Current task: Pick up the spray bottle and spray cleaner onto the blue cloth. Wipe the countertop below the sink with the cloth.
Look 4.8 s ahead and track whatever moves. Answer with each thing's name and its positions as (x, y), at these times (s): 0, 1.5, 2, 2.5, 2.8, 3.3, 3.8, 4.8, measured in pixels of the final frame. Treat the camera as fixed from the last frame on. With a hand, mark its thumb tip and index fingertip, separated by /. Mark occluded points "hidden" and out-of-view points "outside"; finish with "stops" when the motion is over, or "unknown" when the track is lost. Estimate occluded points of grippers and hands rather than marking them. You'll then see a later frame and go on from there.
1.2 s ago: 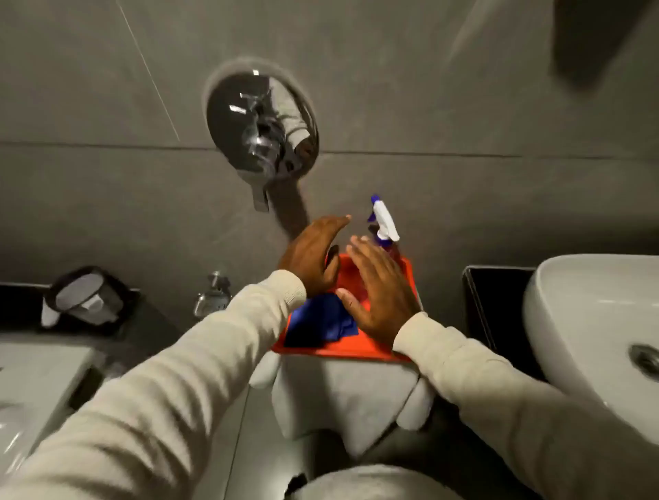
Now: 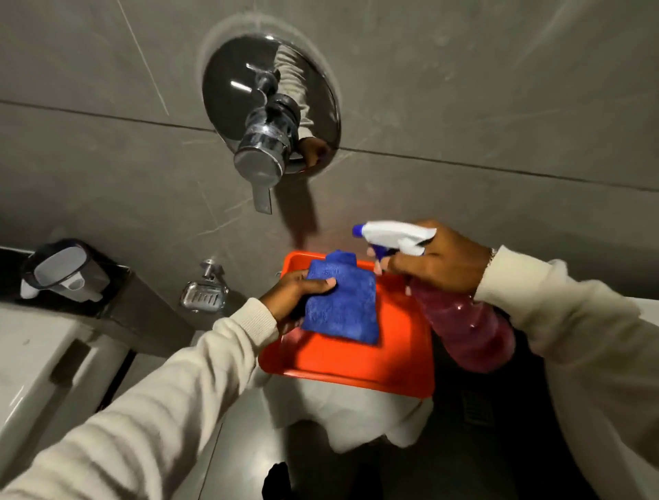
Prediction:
pink spray bottle with white and blue nozzle: (443, 301) (394, 273) (380, 282) stops
blue cloth: (342, 300) (326, 334) (377, 363) outside outside outside outside outside
left hand: (339, 287)/(349, 281) (312, 308)/(330, 305) (360, 318)/(381, 321) outside outside outside outside outside
right hand: (385, 269)/(362, 229) (402, 244)/(398, 233) (421, 308)/(429, 295) outside outside outside outside outside

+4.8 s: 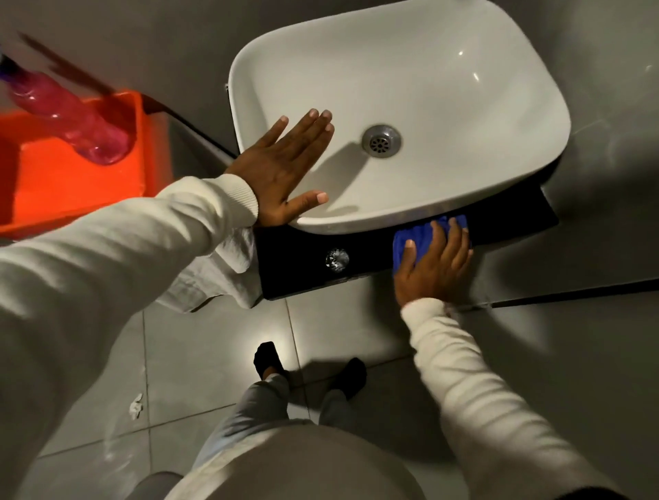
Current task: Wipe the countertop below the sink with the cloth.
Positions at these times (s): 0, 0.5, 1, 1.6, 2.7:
blue cloth: (424, 240) (372, 250) (313, 254) (253, 208) (261, 285)
left hand: (325, 193)/(328, 127) (300, 181)/(325, 114) (272, 143)/(305, 85) (271, 127)/(305, 68) (264, 287)/(263, 265)
right hand: (412, 243)/(434, 228) (369, 247)/(394, 238) (304, 255)/(339, 246) (233, 236)/(241, 200) (259, 296)/(280, 273)

